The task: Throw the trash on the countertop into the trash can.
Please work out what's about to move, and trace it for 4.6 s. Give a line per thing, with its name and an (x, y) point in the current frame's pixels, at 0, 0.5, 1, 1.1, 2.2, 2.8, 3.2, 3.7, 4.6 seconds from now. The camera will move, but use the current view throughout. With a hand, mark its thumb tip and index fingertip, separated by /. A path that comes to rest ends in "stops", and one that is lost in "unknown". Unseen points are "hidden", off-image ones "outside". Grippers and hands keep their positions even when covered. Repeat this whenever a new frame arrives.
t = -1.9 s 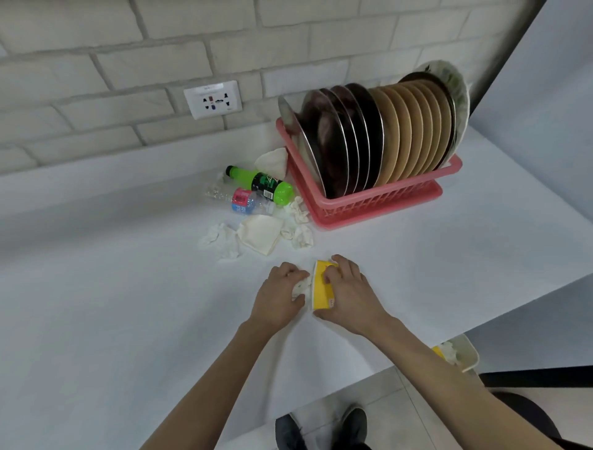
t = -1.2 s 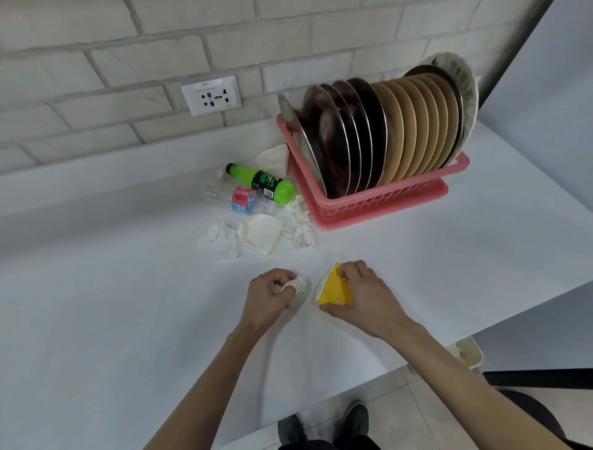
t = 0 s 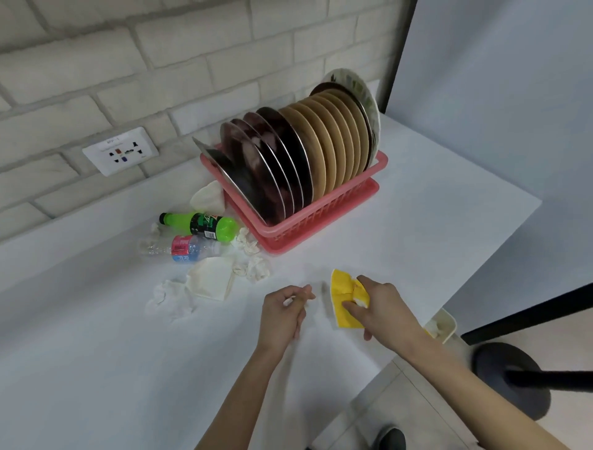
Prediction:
flattened yellow paper cup: (347, 299) (453, 311) (547, 346) (547, 348) (465, 362) (446, 350) (436, 321) (431, 323) (431, 323)
small crumpled white tissue: (289, 300) (407, 306) (515, 312) (513, 313) (442, 333) hidden hidden hidden hidden
left hand: (307, 286)/(313, 302) (431, 282)/(423, 300) (526, 320)/(536, 323) (524, 325)/(532, 322) (447, 342)/(449, 338) (427, 345)/(415, 319) (424, 356)/(411, 320) (425, 344)/(418, 322) (467, 360)/(477, 362)
right hand: (345, 300)/(356, 301) (475, 298)/(473, 287) (585, 332)/(579, 332) (586, 337)/(582, 342) (481, 361)/(482, 365) (457, 348)/(454, 352) (448, 326)/(446, 319) (454, 340)/(449, 334) (526, 374)/(510, 377)

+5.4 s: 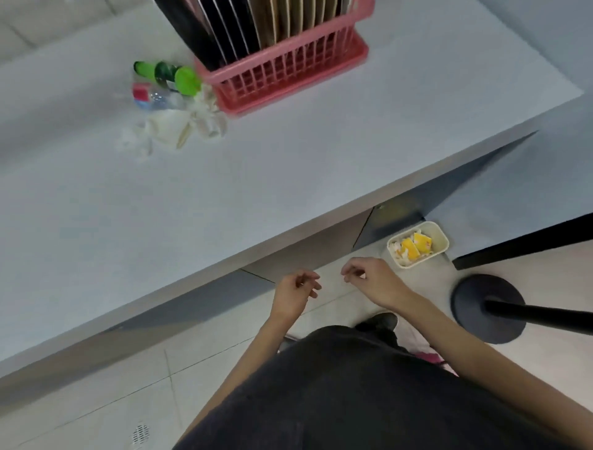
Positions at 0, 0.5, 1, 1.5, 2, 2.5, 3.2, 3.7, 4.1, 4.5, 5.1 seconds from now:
large crumpled white tissue: (135, 140) (135, 140) (135, 140) (137, 136) (123, 155) (124, 160) (134, 166) (172, 167) (258, 187) (382, 244) (446, 227)
crumpled white tissue: (209, 123) (209, 123) (209, 123) (209, 123) (204, 130) (203, 126) (183, 148) (204, 168) (319, 219) hidden hidden
left hand: (308, 282)/(319, 281) (177, 296)/(185, 291) (138, 216)/(137, 201) (146, 150)/(125, 122) (125, 158)/(126, 155) (135, 151)/(129, 168) (140, 162)/(146, 158) (182, 166)/(181, 173) (275, 190)/(270, 195) (405, 253)/(396, 261) (458, 234)/(454, 235)
right hand: (348, 278)/(341, 277) (218, 276)/(210, 276) (200, 202)/(186, 203) (198, 136)/(197, 117) (200, 138)/(208, 130) (184, 125)/(204, 123) (169, 151)/(185, 158) (185, 172)/(190, 169) (312, 193)/(305, 215) (451, 266)/(437, 300) (488, 260)/(484, 269)

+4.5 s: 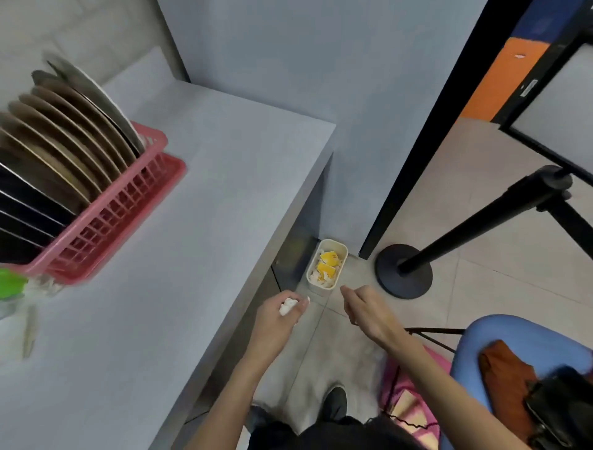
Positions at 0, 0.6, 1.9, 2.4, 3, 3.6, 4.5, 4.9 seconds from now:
large crumpled white tissue: (288, 305) (327, 248) (325, 265) (326, 260) hidden hidden hidden hidden
left hand: (308, 299)/(306, 310) (338, 249)/(336, 251) (328, 268)/(327, 262) (324, 270)/(325, 264) (331, 262)/(334, 261) (339, 244)/(343, 241) (98, 375)/(111, 361) outside
right hand: (344, 283)/(353, 316) (367, 253)/(369, 261) (344, 273)/(349, 276) (339, 264)/(343, 264) (351, 253)/(350, 255) (366, 239)/(363, 241) (162, 328)/(161, 338) (55, 380)/(48, 396)

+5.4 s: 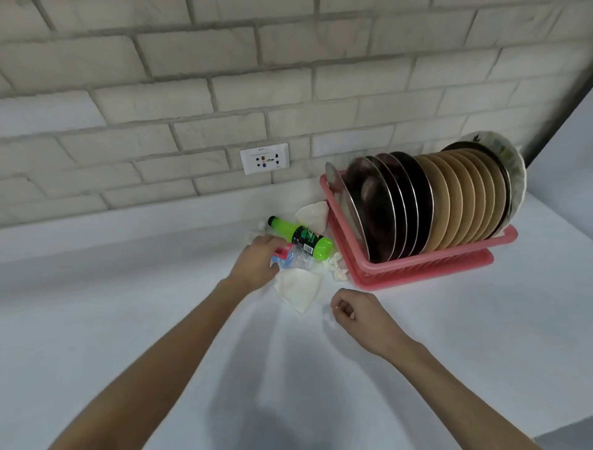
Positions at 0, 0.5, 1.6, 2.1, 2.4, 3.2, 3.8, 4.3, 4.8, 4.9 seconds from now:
clear water bottle with blue and red label: (284, 255) (262, 255) (239, 274) (329, 345) (447, 408) outside outside outside stops
green soda bottle: (303, 238) (303, 238) (287, 231) (399, 366) outside outside outside outside outside outside
left hand: (272, 266)/(283, 245) (254, 263)/(254, 242) (244, 284)/(238, 277) (329, 358)/(331, 343) (452, 425)/(453, 405) outside outside outside (507, 448)/(504, 449) outside
right hand: (340, 311)/(336, 316) (317, 281)/(311, 277) (294, 254)/(298, 220) (398, 396)/(413, 350) outside/(558, 448) outside outside outside outside outside

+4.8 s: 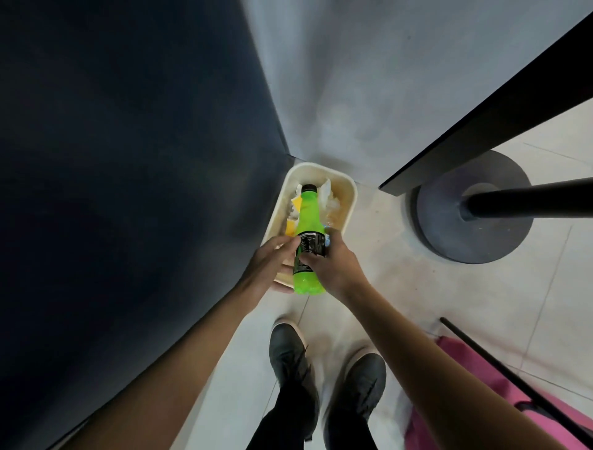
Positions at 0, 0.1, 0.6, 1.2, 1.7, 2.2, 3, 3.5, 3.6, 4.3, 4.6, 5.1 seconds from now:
green soda bottle: (309, 240) (306, 239) (304, 219) (303, 212) stops
left hand: (297, 239)/(300, 241) (305, 240)/(305, 243) (311, 228)/(290, 217) (322, 248)/(309, 213) (321, 250)/(308, 211) (303, 326)/(315, 336) unknown
right hand: (302, 253)/(319, 229) (297, 251)/(315, 225) (340, 276)/(351, 252) (343, 276)/(352, 248) (344, 275)/(352, 244) (345, 359)/(340, 328) unknown

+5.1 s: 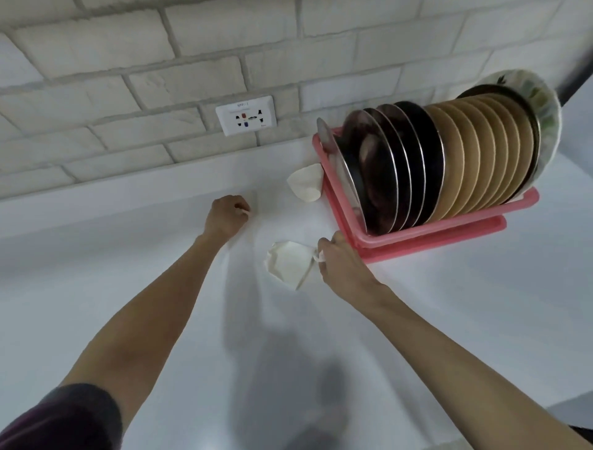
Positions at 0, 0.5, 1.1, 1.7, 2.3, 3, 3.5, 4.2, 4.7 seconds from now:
crumpled white tissue wad: (320, 256) (413, 320) outside outside (580, 449) (505, 427) (509, 398) (515, 390) (515, 390)
twisted white tissue scrap: (245, 212) (342, 302) outside outside (523, 399) (509, 392) hidden hidden hidden
left hand: (239, 215)/(247, 213) (337, 300)/(343, 308) outside outside (520, 404)/(524, 406) (502, 393)/(509, 385) (476, 429)/(481, 388) (504, 414)/(507, 401) outside
right hand: (328, 260)/(322, 255) (414, 318)/(407, 308) outside outside (566, 443)/(566, 443) (496, 421)/(496, 423) (501, 394)/(498, 392) (532, 434)/(528, 422) outside

